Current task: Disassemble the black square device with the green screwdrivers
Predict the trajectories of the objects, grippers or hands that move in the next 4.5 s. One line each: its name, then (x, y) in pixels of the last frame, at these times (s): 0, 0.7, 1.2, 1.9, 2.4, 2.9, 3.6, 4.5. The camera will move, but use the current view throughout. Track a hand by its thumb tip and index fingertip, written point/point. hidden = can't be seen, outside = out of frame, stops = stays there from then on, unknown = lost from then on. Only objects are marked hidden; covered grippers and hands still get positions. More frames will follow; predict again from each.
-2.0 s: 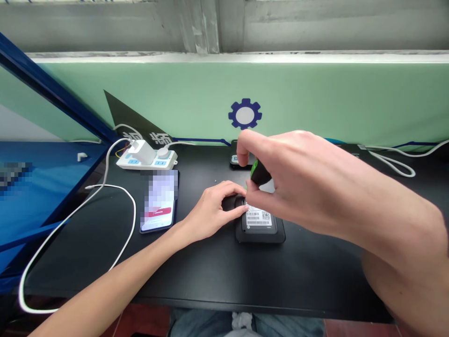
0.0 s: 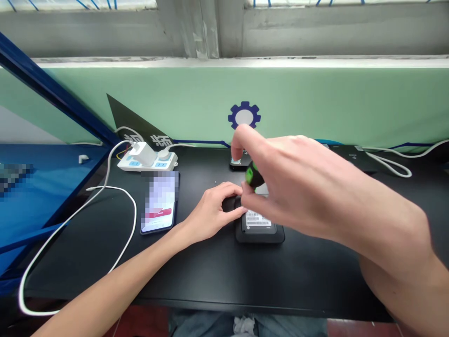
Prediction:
lime green and black screwdriver: (253, 178) (249, 176) (245, 174) (247, 173) (290, 143) (279, 153) (302, 133) (288, 147)
left hand: (245, 207)/(244, 202) (246, 207)/(243, 202) (247, 207)/(244, 201) (247, 207)/(245, 201) (259, 239)/(252, 184) (247, 202)/(248, 204) (224, 174)/(225, 170) (218, 179)/(220, 182)
right hand: (252, 182)/(251, 174) (241, 179)/(251, 173) (235, 174)/(246, 174) (237, 173)/(251, 174) (280, 134)/(280, 131) (273, 140)/(271, 140) (286, 115)/(285, 128) (280, 131)/(277, 142)

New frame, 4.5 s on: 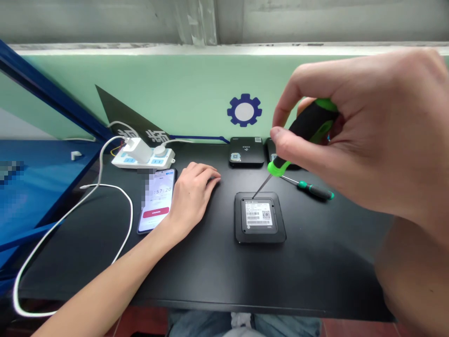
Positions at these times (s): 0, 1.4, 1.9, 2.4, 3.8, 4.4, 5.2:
black square device with white label: (260, 217) (260, 217) (260, 217) (260, 217) (251, 221) (259, 215) (252, 200)
lime green and black screwdriver: (295, 143) (277, 153) (278, 159) (288, 150) (253, 193) (298, 205) (292, 188)
right hand: (285, 126)/(281, 139) (275, 139)/(274, 150) (275, 148)/(272, 158) (285, 140)/(268, 130) (250, 195)/(268, 205) (285, 214)/(313, 210) (280, 187)/(292, 183)

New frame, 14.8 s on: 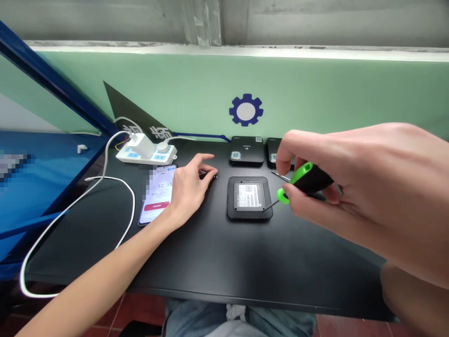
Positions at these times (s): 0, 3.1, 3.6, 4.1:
left hand: (214, 171)/(215, 158) (240, 194)/(243, 165) (247, 222)/(255, 175) (248, 222)/(254, 177)
right hand: (280, 184)/(298, 178) (292, 181)/(306, 173) unknown

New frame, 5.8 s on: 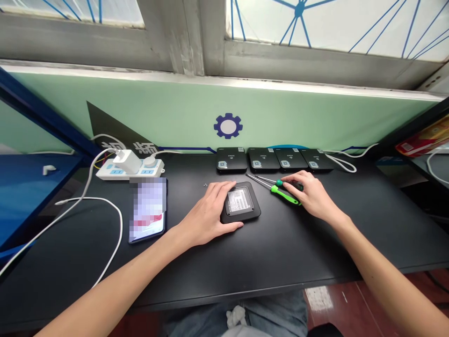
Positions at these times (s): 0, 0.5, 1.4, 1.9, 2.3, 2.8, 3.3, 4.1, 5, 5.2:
black square device with white label: (240, 201) (240, 208) (240, 216) (239, 214) (239, 214) (239, 212) stops
thin teal and black screwdriver: (281, 183) (294, 177) (294, 227) (294, 226) (291, 223) (288, 220) (281, 218) (274, 212) (288, 227) (288, 226)
left hand: (241, 224)/(239, 184) (243, 220)/(238, 183) (241, 239)/(255, 208) (241, 236)/(253, 204) (242, 236)/(252, 204) (242, 234)/(251, 202) (243, 234)/(250, 201) (243, 234)/(251, 202) (242, 232)/(250, 195) (243, 232)/(250, 194)
right hand: (282, 186)/(284, 176) (294, 182)/(294, 179) (294, 227)/(297, 231) (294, 227)/(299, 233) (290, 225)/(300, 230) (287, 225)/(299, 226) (282, 221)/(297, 225) (271, 216)/(286, 219) (288, 230)/(294, 239) (289, 227)/(296, 238)

